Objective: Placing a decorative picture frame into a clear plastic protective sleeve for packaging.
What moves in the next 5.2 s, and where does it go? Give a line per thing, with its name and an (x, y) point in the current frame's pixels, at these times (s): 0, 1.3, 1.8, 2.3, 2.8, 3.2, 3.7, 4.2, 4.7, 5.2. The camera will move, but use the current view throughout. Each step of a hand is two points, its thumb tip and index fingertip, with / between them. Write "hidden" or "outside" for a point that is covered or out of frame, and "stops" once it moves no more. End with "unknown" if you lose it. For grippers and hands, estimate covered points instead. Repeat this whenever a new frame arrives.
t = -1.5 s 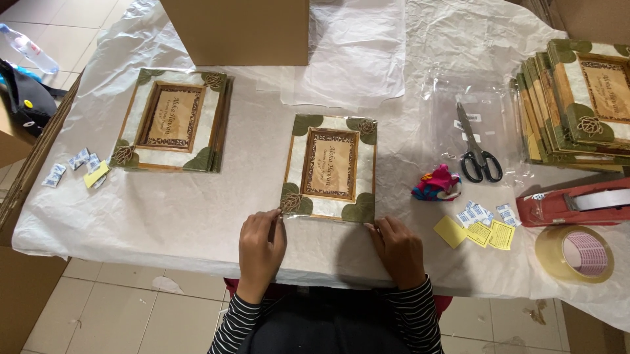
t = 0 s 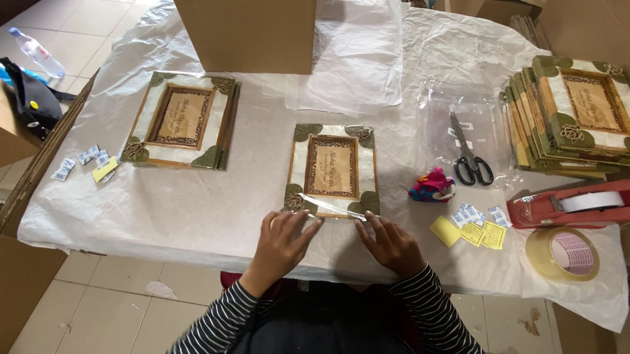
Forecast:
decorative picture frame in clear plastic sleeve: (333, 170) (336, 196) (337, 193) (337, 191) (337, 186) (335, 188) (352, 207) (369, 202) (367, 184) (359, 180)
left hand: (308, 228)/(320, 221) (324, 242)/(325, 250) (328, 244)/(324, 247) (325, 241)/(326, 243) (323, 237)/(319, 243) (324, 238)/(323, 243) (339, 227)/(337, 228) (346, 203)/(348, 197) (345, 169)/(344, 168) (343, 150)/(343, 146)
right hand: (379, 225)/(356, 221) (364, 271)/(355, 252) (363, 260)/(354, 249) (382, 257)/(374, 248) (382, 251)/(372, 244) (369, 241)/(362, 242) (391, 226)/(392, 224) (405, 207)/(409, 203) (406, 174)/(406, 173) (392, 153)/(398, 145)

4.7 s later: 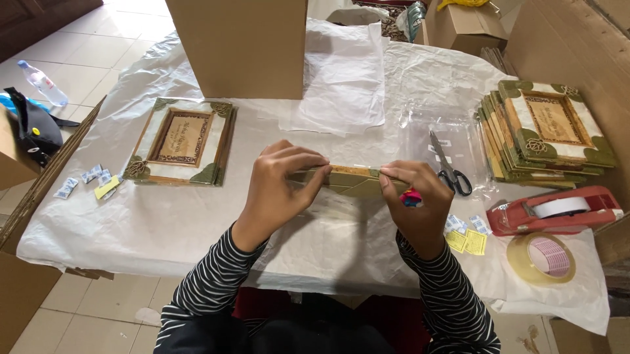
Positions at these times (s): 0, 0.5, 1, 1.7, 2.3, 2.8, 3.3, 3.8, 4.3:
left hand: (329, 169)/(328, 168) (327, 154)/(327, 151) (328, 150)/(332, 137) (327, 155)/(334, 146) (324, 158)/(336, 157) (322, 162)/(331, 164) (324, 161)/(331, 164) (326, 170)/(325, 159) (324, 169)/(325, 165)
right hand: (382, 173)/(382, 172) (371, 157)/(374, 149) (367, 151)/(364, 148) (371, 157)/(370, 155) (372, 157)/(369, 157) (373, 162)/(368, 159) (373, 167)/(359, 160) (374, 177)/(379, 162) (371, 177)/(376, 163)

